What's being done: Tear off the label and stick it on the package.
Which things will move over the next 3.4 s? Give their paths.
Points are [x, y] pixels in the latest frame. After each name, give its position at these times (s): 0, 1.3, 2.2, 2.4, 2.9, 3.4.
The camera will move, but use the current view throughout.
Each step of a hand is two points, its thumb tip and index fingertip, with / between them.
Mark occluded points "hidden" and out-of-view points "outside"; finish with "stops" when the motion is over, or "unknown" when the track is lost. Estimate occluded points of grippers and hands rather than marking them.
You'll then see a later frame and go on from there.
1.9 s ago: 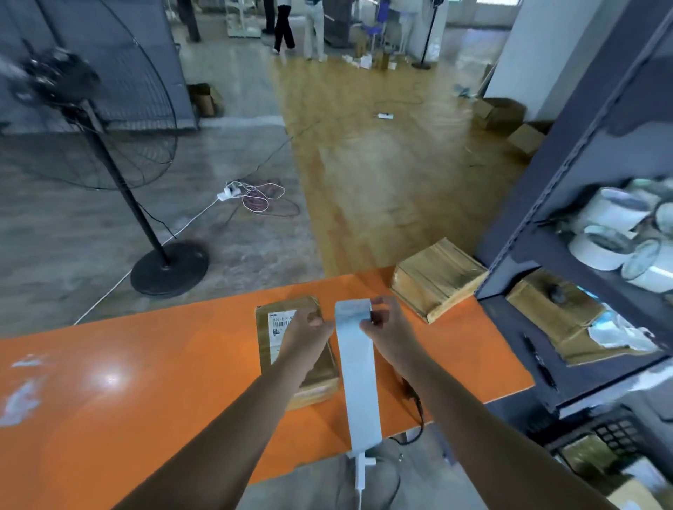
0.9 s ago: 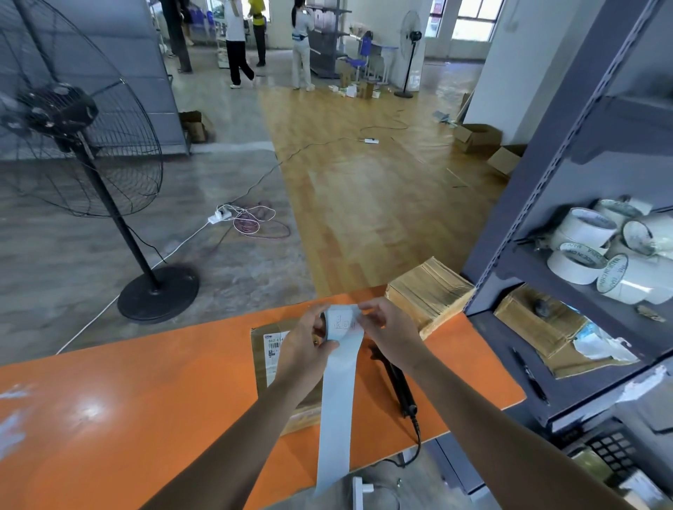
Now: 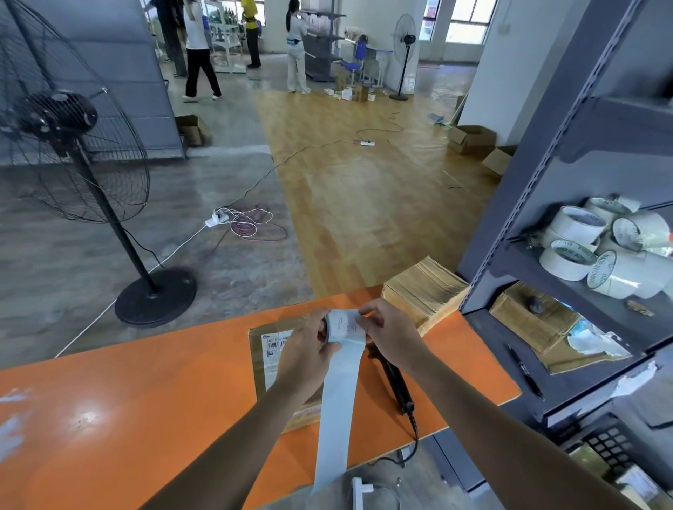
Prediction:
label roll with blue backing strip: [344, 325] [358, 344] [364, 387] stops
small white label: [346, 326] [354, 342] [344, 369] [336, 371] [313, 372] [294, 382]
left hand: [338, 341]/[330, 305] [335, 337]/[343, 338] [323, 368]/[332, 366] [314, 371]/[325, 367] [288, 371]/[300, 364] [273, 382]/[281, 373]
right hand: [359, 316]/[359, 312] [368, 329]/[366, 329] [355, 378]/[362, 374] [351, 377]/[357, 377] [324, 356]/[328, 363] [306, 368]/[313, 377]

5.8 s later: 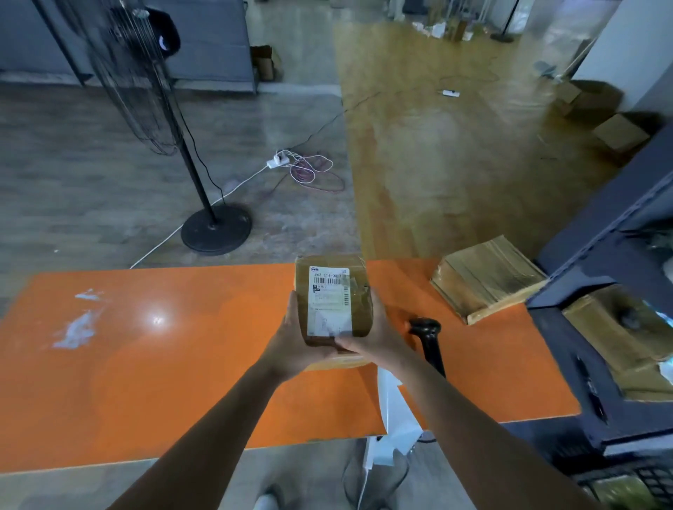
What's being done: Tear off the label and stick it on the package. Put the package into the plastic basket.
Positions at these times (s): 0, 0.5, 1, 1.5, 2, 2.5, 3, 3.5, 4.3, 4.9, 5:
small white label: hidden hidden [482, 446] outside hidden hidden hidden hidden outside outside outside
taped brown cardboard package: hidden hidden [504, 417] outside hidden hidden hidden hidden outside outside outside

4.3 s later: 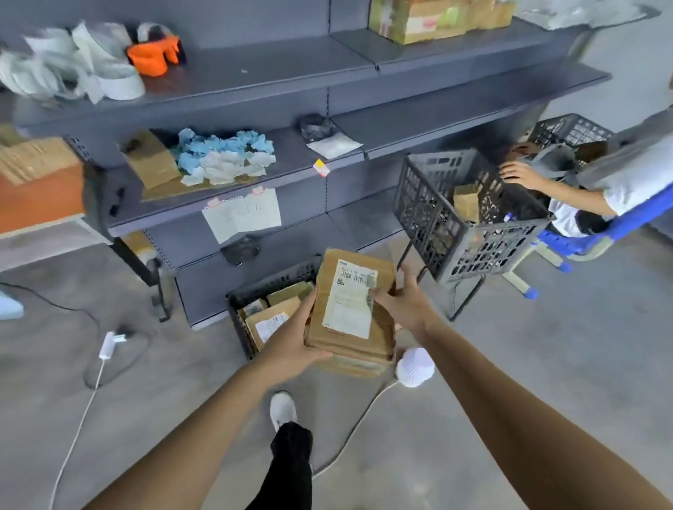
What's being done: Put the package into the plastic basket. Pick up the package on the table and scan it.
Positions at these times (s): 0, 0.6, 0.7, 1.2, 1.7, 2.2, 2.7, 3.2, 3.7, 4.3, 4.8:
small white label: [347, 321] [283, 243] [277, 249] [253, 281] [252, 290] [254, 289] [254, 286] [254, 286] [254, 286] hidden hidden
taped brown cardboard package: [352, 307] [295, 237] [289, 243] [264, 278] [264, 289] [265, 290] [265, 288] [265, 288] [265, 288] hidden hidden
left hand: [334, 354]/[322, 285] [260, 246]/[258, 230] [255, 252]/[252, 232] [245, 281]/[242, 271] [245, 295]/[243, 296] [256, 300]/[244, 289] [254, 286]/[235, 277] [258, 241]/[229, 230] [108, 282]/[57, 269] outside outside
right hand: [370, 290]/[389, 269] [312, 236]/[329, 233] [313, 243]/[323, 240] [277, 269]/[284, 271] [276, 277]/[280, 276] [277, 283]/[280, 271] [279, 270]/[283, 258] [277, 226]/[275, 202] [142, 257]/[131, 216] outside outside

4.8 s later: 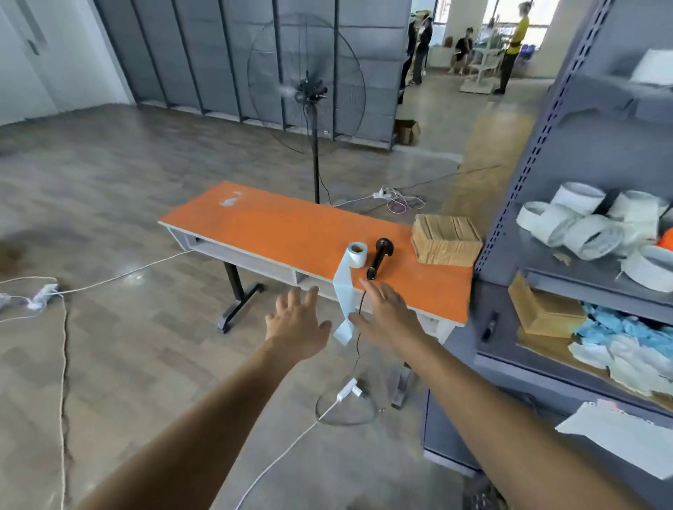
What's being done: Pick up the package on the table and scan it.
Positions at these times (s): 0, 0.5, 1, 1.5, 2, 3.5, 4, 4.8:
creased brown cardboard package: [446, 240] [446, 240] [446, 240] [442, 238] [443, 252] [351, 205] [341, 212] [323, 238]
left hand: [331, 317]/[314, 282] [360, 229]/[355, 207] [381, 208]/[384, 191] [420, 219]/[416, 209] [431, 226]/[424, 228] [324, 179]/[322, 185] [315, 193]/[312, 194] [295, 213]/[295, 211]
right hand: [350, 312]/[363, 275] [373, 231]/[387, 210] [401, 210]/[423, 201] [438, 219]/[455, 208] [456, 220]/[478, 220] [361, 170]/[367, 183] [346, 196]/[349, 200] [326, 228]/[345, 217]

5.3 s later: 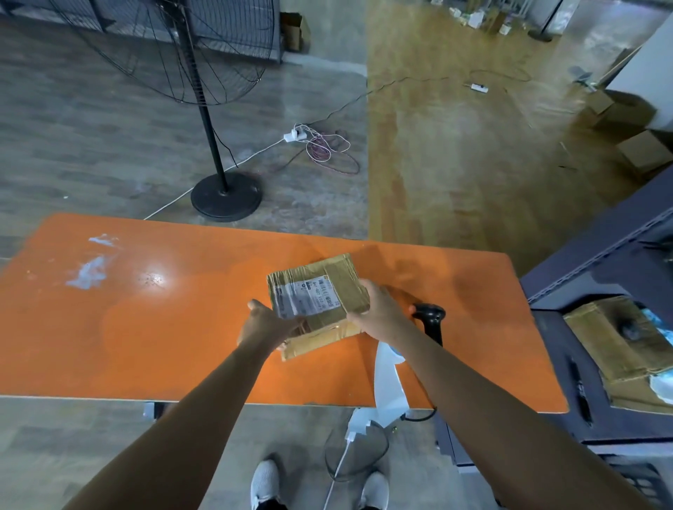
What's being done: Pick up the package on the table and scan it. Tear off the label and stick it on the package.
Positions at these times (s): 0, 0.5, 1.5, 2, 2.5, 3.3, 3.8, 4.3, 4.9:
label roll with blue backing strip: [390, 351] [390, 351] [390, 351] [390, 351] [390, 351] [390, 351] [390, 351] [390, 351] [407, 341]
creased brown cardboard package: [319, 305] [322, 306] [324, 299] [325, 303] [328, 310] [342, 308] stops
black barcode scanner: [431, 327] [431, 327] [439, 338] [443, 337] [418, 309] [370, 303] [372, 306] [456, 316] [491, 335]
left hand: [303, 316]/[261, 310] [318, 323]/[293, 274] [405, 317]/[383, 272] [374, 321]/[341, 284] [332, 347]/[313, 307] [339, 343]/[314, 285] [339, 339]/[310, 286] [382, 332]/[353, 283] [429, 349]/[415, 329]
right hand: [348, 315]/[358, 279] [361, 316]/[375, 305] [431, 319]/[445, 304] [439, 329]/[438, 341] [409, 303]/[410, 314] [364, 295]/[368, 305] [368, 297]/[371, 309] [428, 310]/[434, 313] [444, 342]/[451, 336]

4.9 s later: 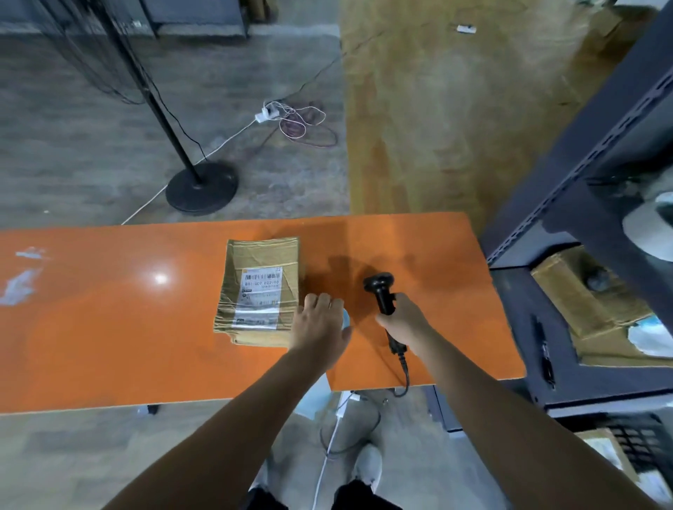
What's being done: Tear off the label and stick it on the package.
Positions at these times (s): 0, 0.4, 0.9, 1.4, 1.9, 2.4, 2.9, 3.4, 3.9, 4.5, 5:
label roll with blue backing strip: [341, 321] [336, 322] [314, 329] [322, 313] [324, 270] [311, 225] [299, 219] [299, 219] [320, 251] [357, 275] [341, 304]
black barcode scanner: [386, 310] [383, 314] [366, 324] stops
small white label: hidden hidden hidden hidden [316, 266] [299, 223] [287, 225] [287, 225] [312, 249] [333, 255] [314, 279]
left hand: [351, 328]/[339, 308] [334, 320]/[328, 306] [275, 327]/[274, 311] [281, 325]/[283, 309] [310, 289]/[296, 250] [291, 252]/[276, 197] [281, 249]/[264, 186] [282, 245]/[270, 192] [295, 272]/[286, 253] [307, 252]/[311, 251] [294, 285]/[301, 283]
right hand: [379, 318]/[386, 310] [382, 308]/[387, 299] [305, 325]/[312, 308] [326, 316]/[328, 290] [329, 294]/[337, 255] [313, 251]/[320, 193] [314, 219]/[305, 193] [324, 218]/[307, 221] [345, 225]/[342, 222] [362, 258]/[368, 254] [337, 296]/[345, 283]

